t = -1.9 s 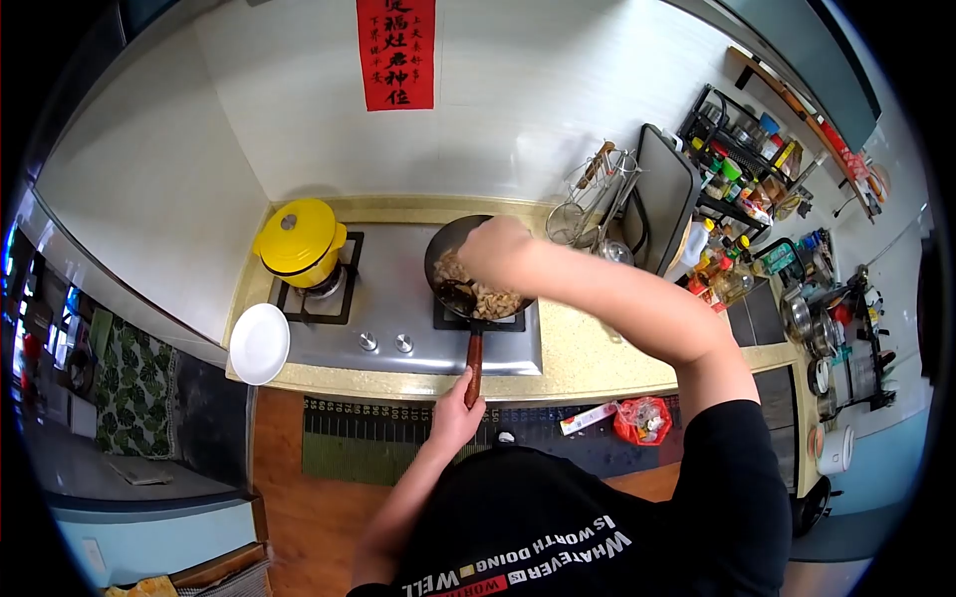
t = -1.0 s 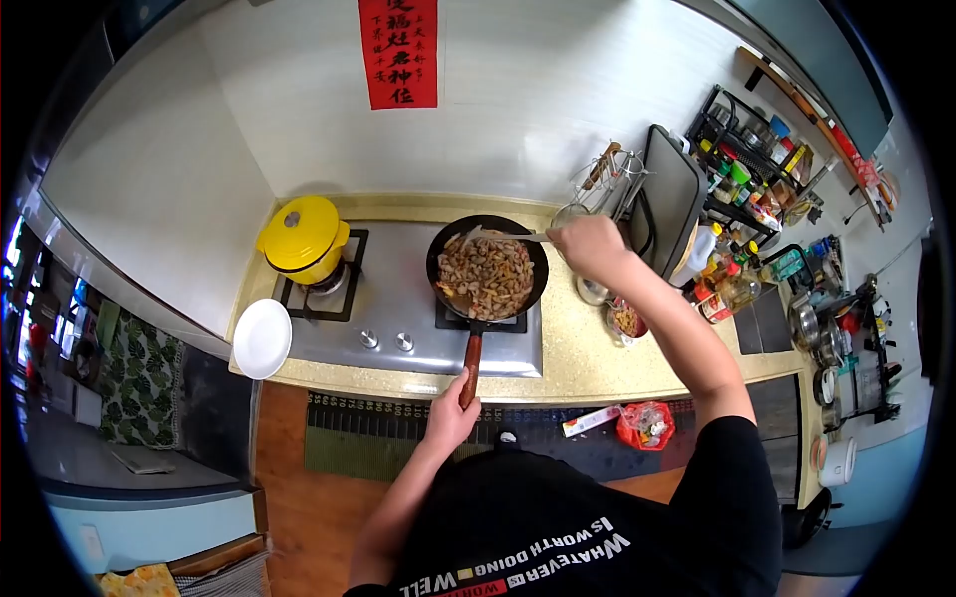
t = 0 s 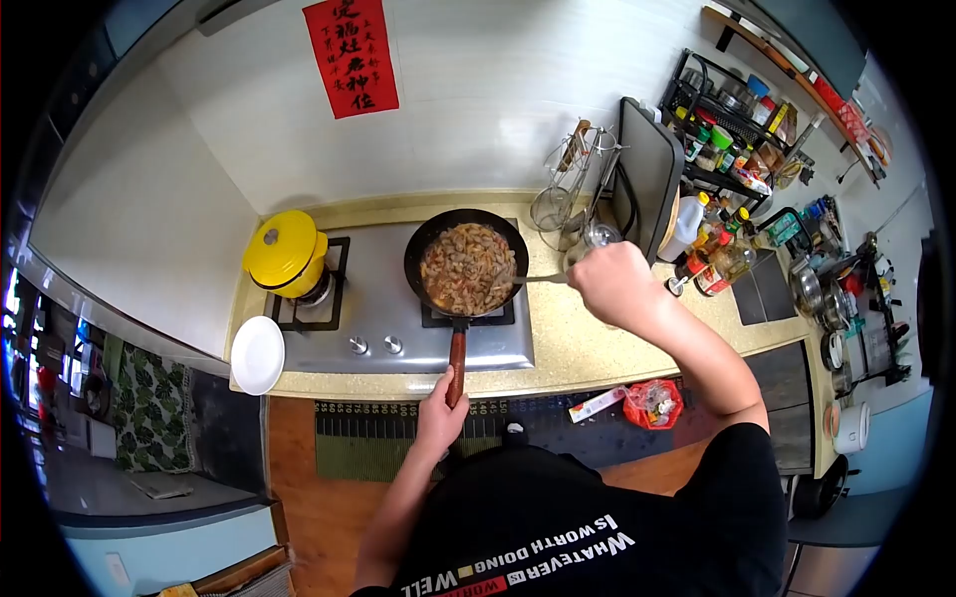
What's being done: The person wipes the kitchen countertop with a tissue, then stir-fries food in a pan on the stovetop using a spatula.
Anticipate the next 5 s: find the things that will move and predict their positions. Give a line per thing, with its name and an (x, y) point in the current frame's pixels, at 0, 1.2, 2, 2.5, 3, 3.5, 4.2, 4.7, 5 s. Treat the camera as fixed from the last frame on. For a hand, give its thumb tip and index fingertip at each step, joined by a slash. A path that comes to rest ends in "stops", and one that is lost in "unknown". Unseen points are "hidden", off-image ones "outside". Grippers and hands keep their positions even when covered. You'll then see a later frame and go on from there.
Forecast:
metal spatula: (533, 279) (517, 296) (500, 283) (515, 280) (509, 272) (478, 263) (500, 259) (478, 270) (497, 278)
right hand: (592, 282)/(596, 287) (575, 329)/(549, 304) (541, 312)/(528, 298) (559, 301)/(550, 295) (545, 309)/(537, 296) (523, 296)/(512, 284) (531, 298)/(524, 286) (521, 297)/(507, 285) (558, 286)/(536, 275)

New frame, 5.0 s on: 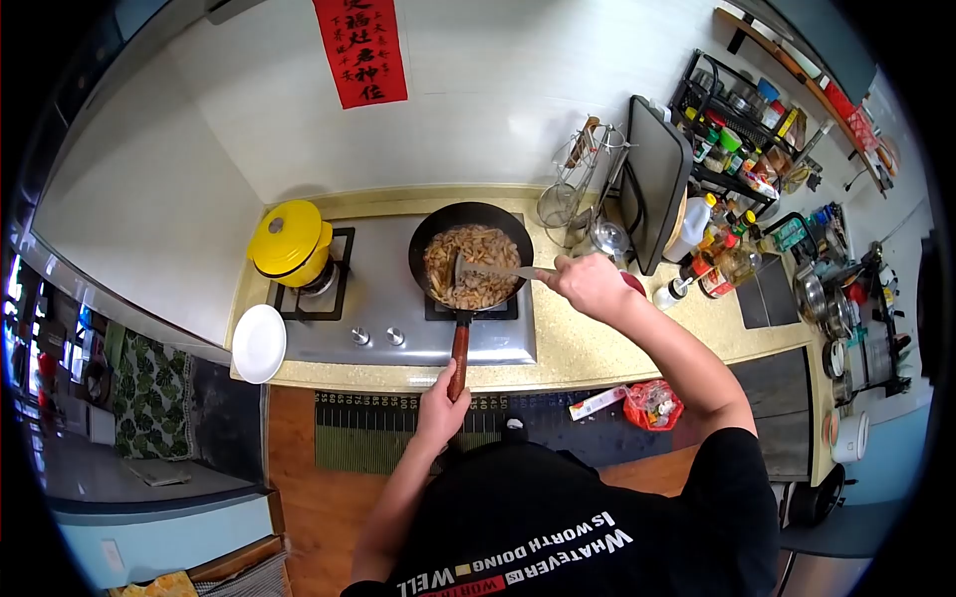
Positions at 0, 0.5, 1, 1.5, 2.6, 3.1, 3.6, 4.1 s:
metal spatula: (502, 272) (492, 248) (462, 245) (499, 250) (518, 240) (515, 208) (530, 266) (514, 298)
right hand: (563, 282)/(541, 270) (533, 226)/(535, 232) (483, 196)/(482, 206) (517, 206)/(514, 200) (547, 203)/(545, 199) (557, 180)/(560, 185) (562, 290)/(573, 291) (552, 353)/(563, 353)

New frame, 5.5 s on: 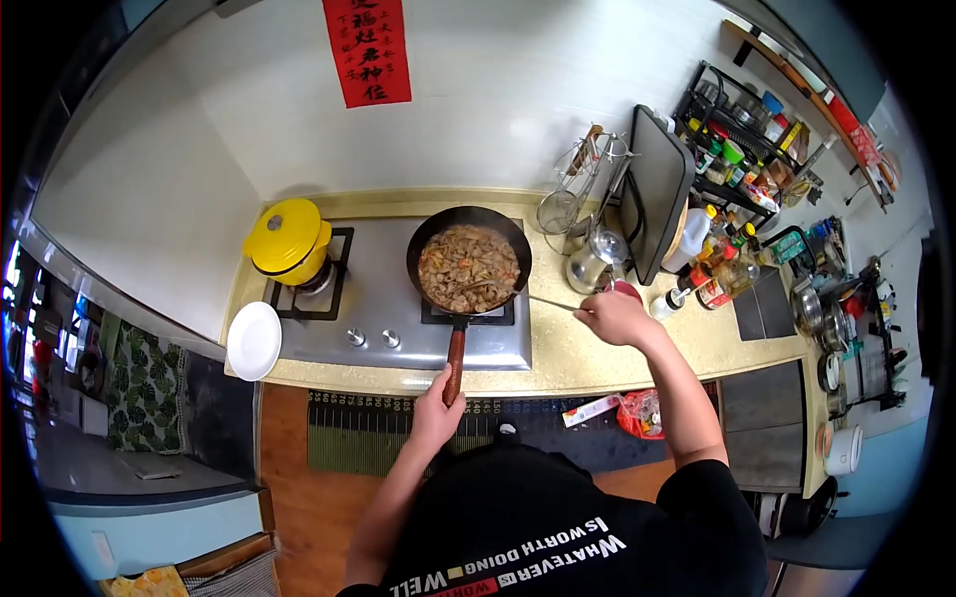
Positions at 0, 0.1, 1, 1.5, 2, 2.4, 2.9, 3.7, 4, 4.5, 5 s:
metal spatula: (530, 297) (531, 289) (524, 274) (526, 268) (497, 265) (484, 269) (478, 261) (508, 291) (515, 303) (531, 295) (525, 279)
right hand: (576, 313)/(588, 319) (576, 312)/(590, 318) (553, 302)/(565, 306) (553, 301)/(563, 303) (519, 296)/(526, 301) (512, 300)/(519, 301) (516, 291)/(520, 286) (548, 326)/(552, 323) (552, 333)/(558, 332) (565, 326)/(574, 327) (553, 307)/(562, 308)

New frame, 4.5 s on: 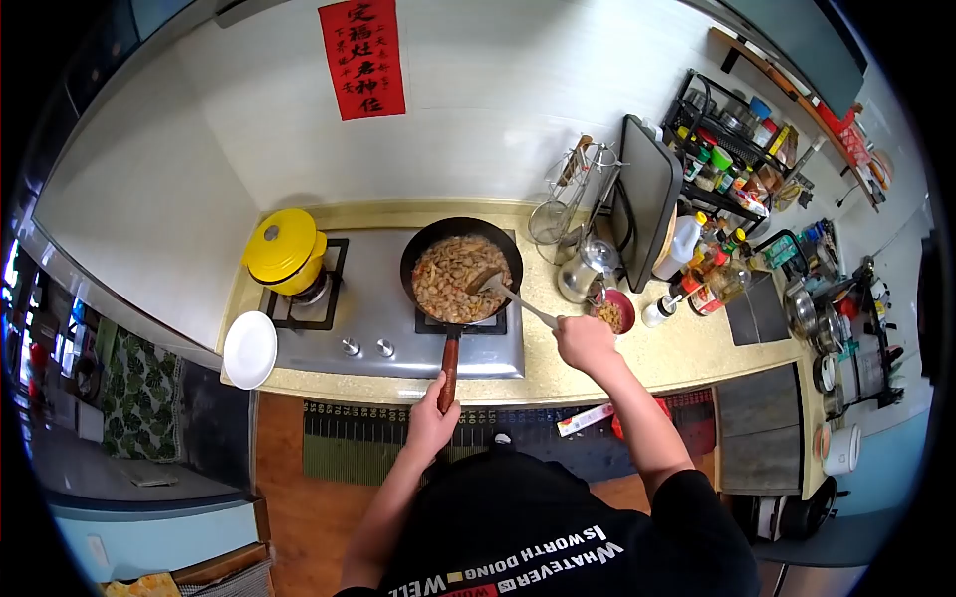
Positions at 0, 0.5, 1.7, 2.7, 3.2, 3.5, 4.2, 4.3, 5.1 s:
metal spatula: (523, 303) (516, 288) (516, 312) (501, 291) (505, 298) (524, 321) (526, 300) (528, 296) (507, 291)
right hand: (556, 333)/(565, 334) (545, 314)/(554, 316) (554, 353)/(557, 350) (528, 351)/(530, 333) (540, 353)/(544, 333) (559, 349)/(562, 341) (561, 331)/(565, 325) (562, 328)/(564, 322) (535, 335)/(538, 322)

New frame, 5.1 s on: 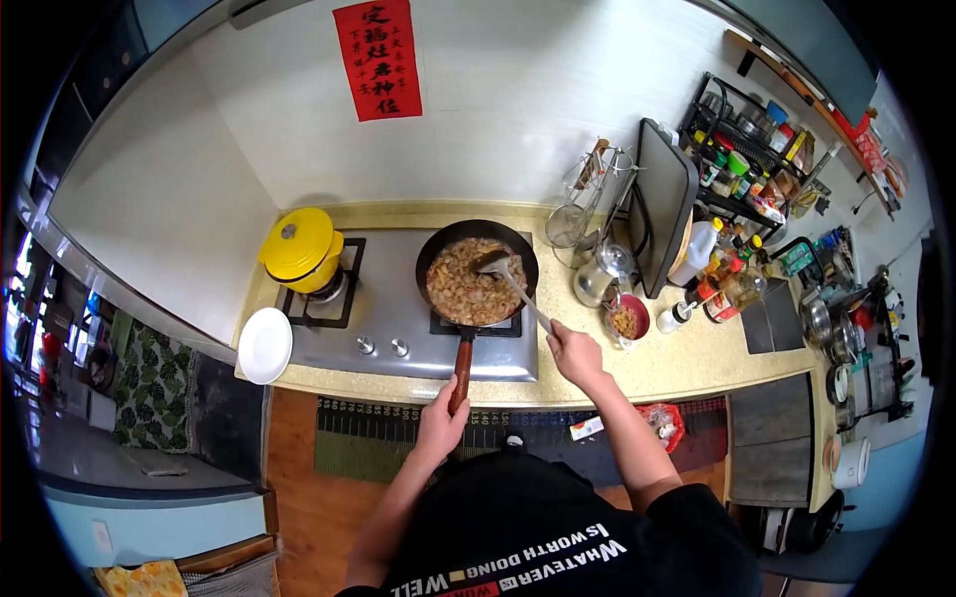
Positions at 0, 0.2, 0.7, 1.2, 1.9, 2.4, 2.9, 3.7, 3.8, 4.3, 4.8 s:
metal spatula: (521, 294) (521, 301) (514, 298) (514, 300) (514, 298) (512, 301) (517, 293) (491, 293) (492, 291) (509, 302) (518, 307)
right hand: (548, 339)/(551, 326) (545, 346)/(548, 331) (543, 347)/(546, 329) (544, 349)/(547, 330) (545, 341)/(549, 331) (550, 338)/(551, 333) (553, 331)/(553, 318) (529, 324)/(520, 314) (533, 324)/(522, 313) (554, 339)/(541, 324) (556, 342)/(551, 335)

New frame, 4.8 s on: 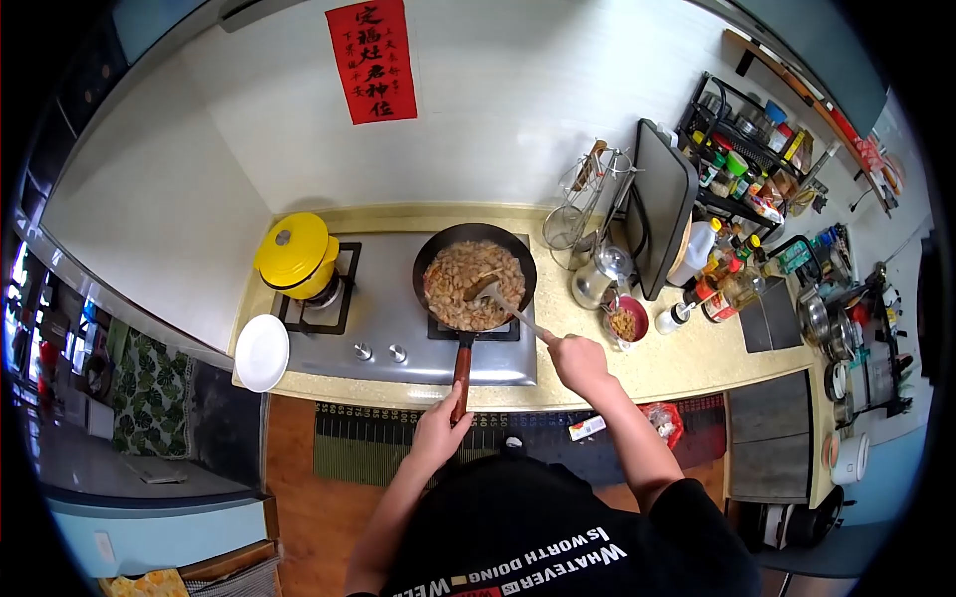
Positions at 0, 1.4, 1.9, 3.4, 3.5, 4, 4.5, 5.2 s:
metal spatula: (517, 312) (507, 291) (517, 303) (515, 303) (515, 303) (514, 303) (515, 304) (530, 290)
right hand: (556, 347)/(551, 340) (540, 331)/(536, 319) (546, 346)/(543, 338) (544, 352)/(541, 336) (544, 350)/(542, 338) (543, 350)/(541, 340) (543, 352)/(540, 339) (547, 342)/(549, 326)

